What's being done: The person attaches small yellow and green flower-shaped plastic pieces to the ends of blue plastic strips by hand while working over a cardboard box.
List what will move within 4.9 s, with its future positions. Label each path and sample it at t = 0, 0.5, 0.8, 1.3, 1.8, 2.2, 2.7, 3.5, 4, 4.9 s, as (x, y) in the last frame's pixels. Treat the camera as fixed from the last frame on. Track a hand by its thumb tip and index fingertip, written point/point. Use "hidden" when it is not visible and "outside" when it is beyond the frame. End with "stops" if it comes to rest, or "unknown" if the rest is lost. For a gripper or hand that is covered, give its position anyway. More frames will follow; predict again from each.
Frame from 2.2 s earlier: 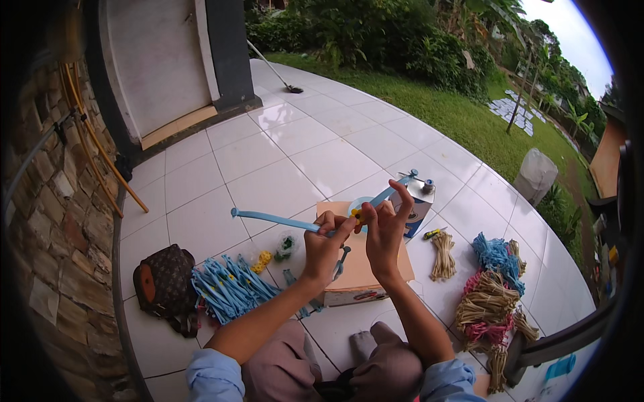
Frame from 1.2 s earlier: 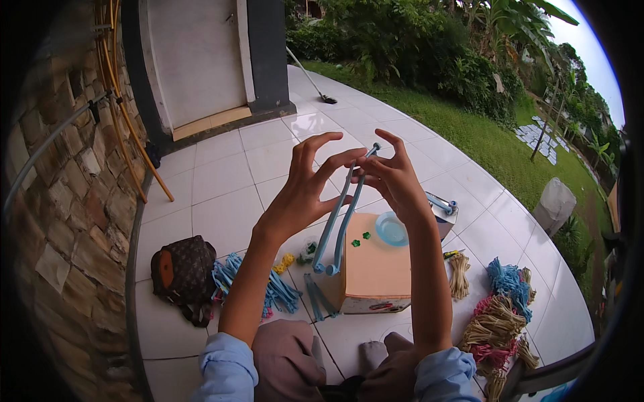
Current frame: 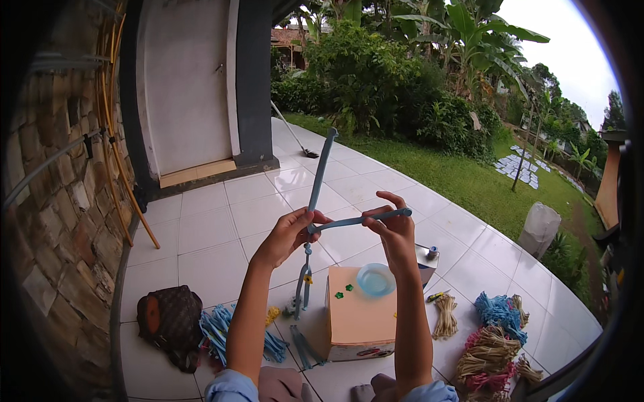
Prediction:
light blue plastic strap pair: (311, 231) (295, 245) (287, 263) (303, 260) (301, 296) (306, 296) (318, 287) (320, 286) (323, 285) (325, 292)
green plastic flower: (339, 295) (339, 295) (339, 295) (341, 286) (325, 285) (323, 287) (327, 282) (316, 278) (315, 279) (329, 284)
left hand: (313, 208)/(323, 220) (304, 229)/(308, 243) (301, 254)/(301, 266) (304, 250)/(308, 262) (321, 286)/(322, 286) (326, 291)/(327, 292) (320, 285)/(324, 291) (319, 286)/(318, 289) (323, 290)/(321, 292) (323, 289)/(329, 296)
right hand: (366, 220)/(377, 194) (352, 278)/(346, 264) (343, 297)/(339, 291) (346, 284)/(345, 274) (343, 284)/(350, 265) (339, 287)/(347, 269) (347, 282)/(368, 270) (335, 279)/(360, 273) (331, 282)/(356, 274) (335, 277)/(363, 255)

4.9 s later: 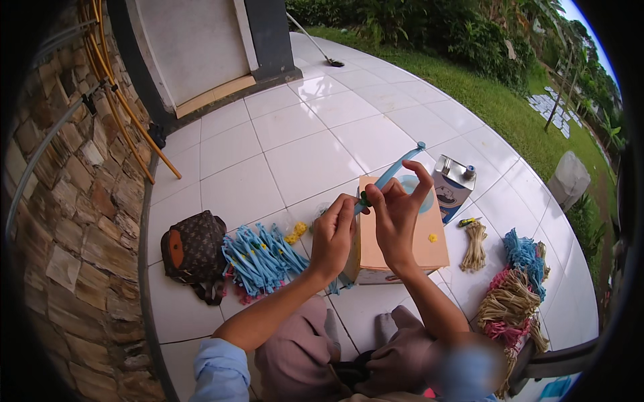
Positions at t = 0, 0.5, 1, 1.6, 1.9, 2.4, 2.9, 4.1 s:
light blue plastic strap pair: (357, 208) (300, 201) (308, 222) (287, 250) hidden hidden hidden hidden
light blue plastic strap pair: (336, 273) (336, 273) (336, 273) (336, 273) (330, 266) (315, 249) (340, 126) (374, 171)
yellow plastic flower: hidden (297, 222) (304, 221) (289, 240) hidden hidden hidden hidden
green plastic flower: (365, 198) (327, 197) (316, 212) hidden hidden hidden hidden hidden
left hand: (354, 203)/(362, 213) (304, 193)/(282, 165) (297, 195)/(290, 191) (286, 251)/(269, 239) (324, 260)/(321, 244) (318, 253)/(314, 246) (336, 104)/(337, 108) (365, 180)/(356, 171)
right hand: (370, 188)/(403, 163) (388, 184)/(402, 167) (298, 246)/(311, 219) (292, 258)/(295, 238) (336, 263)/(339, 249) (316, 261)/(325, 246) (339, 142)/(370, 100) (398, 175)/(391, 121)

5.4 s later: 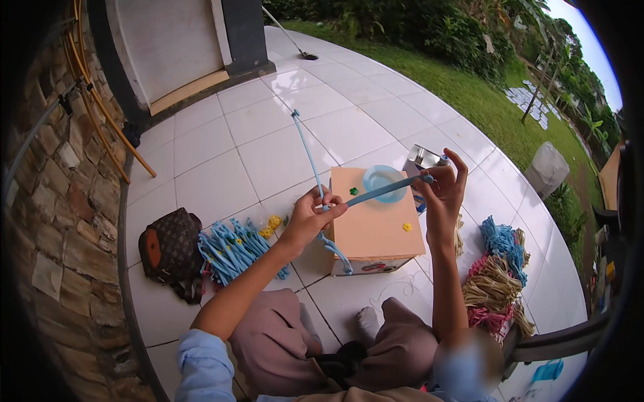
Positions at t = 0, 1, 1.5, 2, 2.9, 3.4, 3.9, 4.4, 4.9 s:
light blue plastic strap pair: (327, 208) (322, 215) (331, 220) (334, 213) (325, 202) (339, 203) (345, 206) (345, 213) (346, 205)
yellow plastic flower: (406, 227) (406, 227) (407, 224) (364, 223) (373, 200) (362, 200) (361, 201) (357, 200) (323, 189)
left hand: (342, 204)/(324, 204) (337, 220)/(317, 220) (345, 223)/(326, 225) (357, 221)/(340, 223) (343, 203)/(329, 207) (350, 206)/(340, 210) (353, 210)/(343, 211) stops
right hand: (415, 180)/(441, 151) (415, 219)/(420, 206) (403, 230)/(409, 210) (363, 230)/(369, 200) (380, 205)/(402, 187) (373, 201)/(392, 188) (371, 200)/(394, 191) (365, 202)/(387, 192) (362, 197)/(392, 177)

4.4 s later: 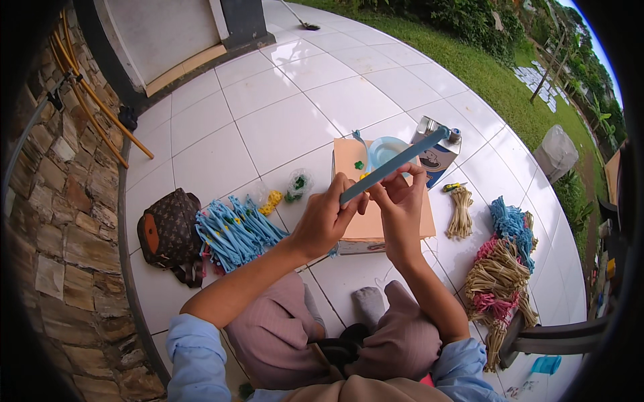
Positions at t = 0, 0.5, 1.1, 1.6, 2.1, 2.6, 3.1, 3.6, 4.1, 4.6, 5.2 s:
light blue plastic strap pair: (350, 194) (352, 184) (312, 193) (330, 165) (281, 151) (314, 187) (306, 196) (323, 199) (324, 209) (291, 197) (298, 197)
yellow plastic flower: (364, 178) (326, 164) (291, 153) hidden hidden hidden (311, 268) hidden hidden hidden hidden
green plastic flower: (359, 165) (359, 165) (359, 165) (359, 165) (359, 165) (359, 165) (359, 165) (359, 165) (359, 165) (359, 165) (344, 174)
left hand: (359, 195)/(351, 193) (362, 191)/(347, 195) (290, 151)/(291, 155) (321, 168)/(347, 119) (286, 149)/(290, 153) (314, 188)/(306, 179) (309, 172)/(333, 176) (326, 200)/(343, 210) (338, 218)/(340, 214) (298, 177)/(305, 191) (302, 185)/(308, 197)
right hand: (373, 180)/(399, 168) (370, 174)/(404, 152) (333, 224)/(332, 194) (324, 133)/(320, 93) (368, 155)/(356, 129) (370, 157)/(373, 133) (399, 152)/(407, 115) (385, 171)/(389, 130) (388, 156)/(401, 129) (372, 166)/(377, 149) (355, 176)/(350, 159)

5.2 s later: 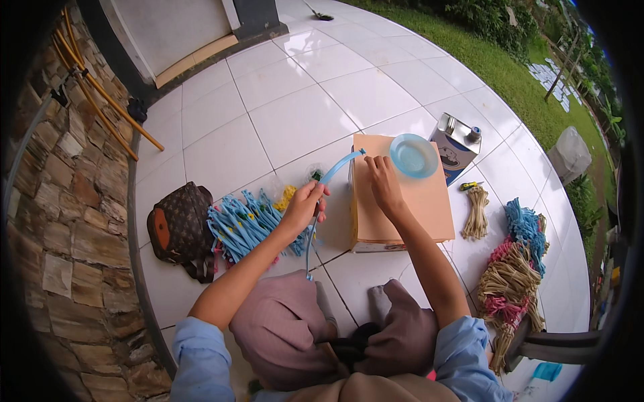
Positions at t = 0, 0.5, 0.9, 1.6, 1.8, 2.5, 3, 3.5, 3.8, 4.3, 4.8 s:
light blue plastic strap pair: (316, 196) (334, 190) (336, 192) (368, 176) (371, 176) (368, 178) (367, 182) (339, 166) (270, 171) (270, 221) (272, 220)
green plastic flower: (364, 177) (350, 187) (356, 188) (390, 169) (384, 168) (377, 167) (372, 154) (366, 140) (283, 173) hidden hidden
left hand: (321, 183)/(326, 196) (342, 177)/(348, 187) (348, 182)/(350, 188) (367, 178)/(374, 192) (368, 183)/(373, 189) (365, 186)/(373, 190) (363, 191)/(362, 201) (330, 191)/(311, 158) (253, 146)/(245, 134) (270, 204)/(257, 194) (267, 223)/(256, 203)
right hand: (374, 173)/(369, 156) (353, 194)/(359, 164) (363, 197)/(364, 176) (397, 173)/(416, 154) (393, 172)/(414, 156) (384, 171)/(421, 138) (371, 171)/(397, 132) (382, 130)/(388, 94) (330, 180)/(333, 134) (273, 235)/(282, 222) (273, 237)/(275, 220)

